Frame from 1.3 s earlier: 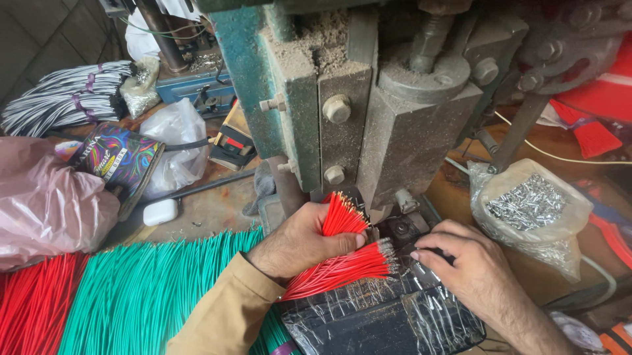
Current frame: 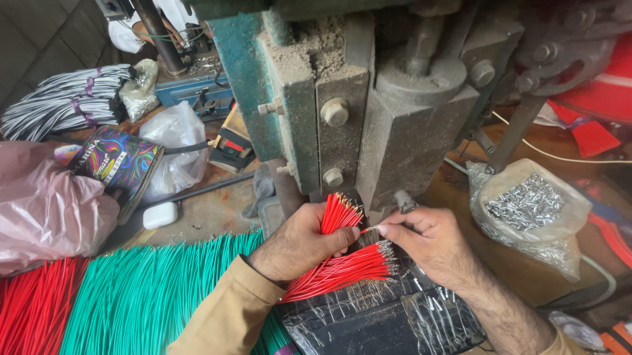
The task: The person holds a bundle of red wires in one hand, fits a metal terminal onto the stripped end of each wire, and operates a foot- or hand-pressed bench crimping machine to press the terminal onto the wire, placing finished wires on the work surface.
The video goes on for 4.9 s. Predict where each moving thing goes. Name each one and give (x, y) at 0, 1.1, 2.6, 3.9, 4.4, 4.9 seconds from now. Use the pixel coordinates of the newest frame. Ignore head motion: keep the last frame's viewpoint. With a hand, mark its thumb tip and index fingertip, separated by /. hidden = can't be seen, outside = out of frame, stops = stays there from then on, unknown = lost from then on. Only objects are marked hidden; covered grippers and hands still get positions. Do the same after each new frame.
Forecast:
bundle of red wires: (338, 252) (339, 253) (306, 255) (335, 253) stops
left hand: (356, 234)/(350, 239) (358, 236)/(357, 238) (317, 244)/(320, 241) (352, 238)/(352, 236) (347, 238)/(348, 236) (355, 239)/(350, 241)
right hand: (387, 231)/(383, 230) (400, 233)/(391, 227) (393, 279)/(404, 269) (380, 231)/(374, 229) (378, 232)/(374, 228) (431, 280)/(434, 266)

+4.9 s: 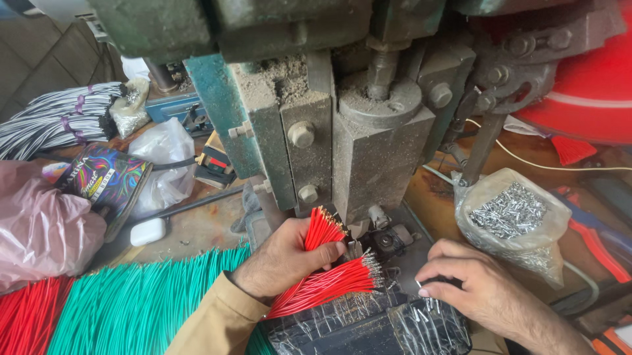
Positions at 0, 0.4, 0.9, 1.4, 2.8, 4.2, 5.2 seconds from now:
small metal terminal: (419, 284) (393, 244) (363, 239) (362, 238) hidden hidden hidden
small metal terminal: hidden hidden hidden hidden (389, 242) (359, 238) hidden
left hand: (343, 251)/(339, 253) (343, 250)/(341, 249) (343, 247)/(341, 251) (345, 251)/(341, 237) (345, 250)/(344, 246) stops
right hand: (421, 290)/(423, 277) (401, 248)/(395, 241) (373, 242)/(367, 240) (371, 241)/(367, 238) (401, 246)/(392, 242) (368, 240)/(361, 237) (419, 271)/(412, 259)

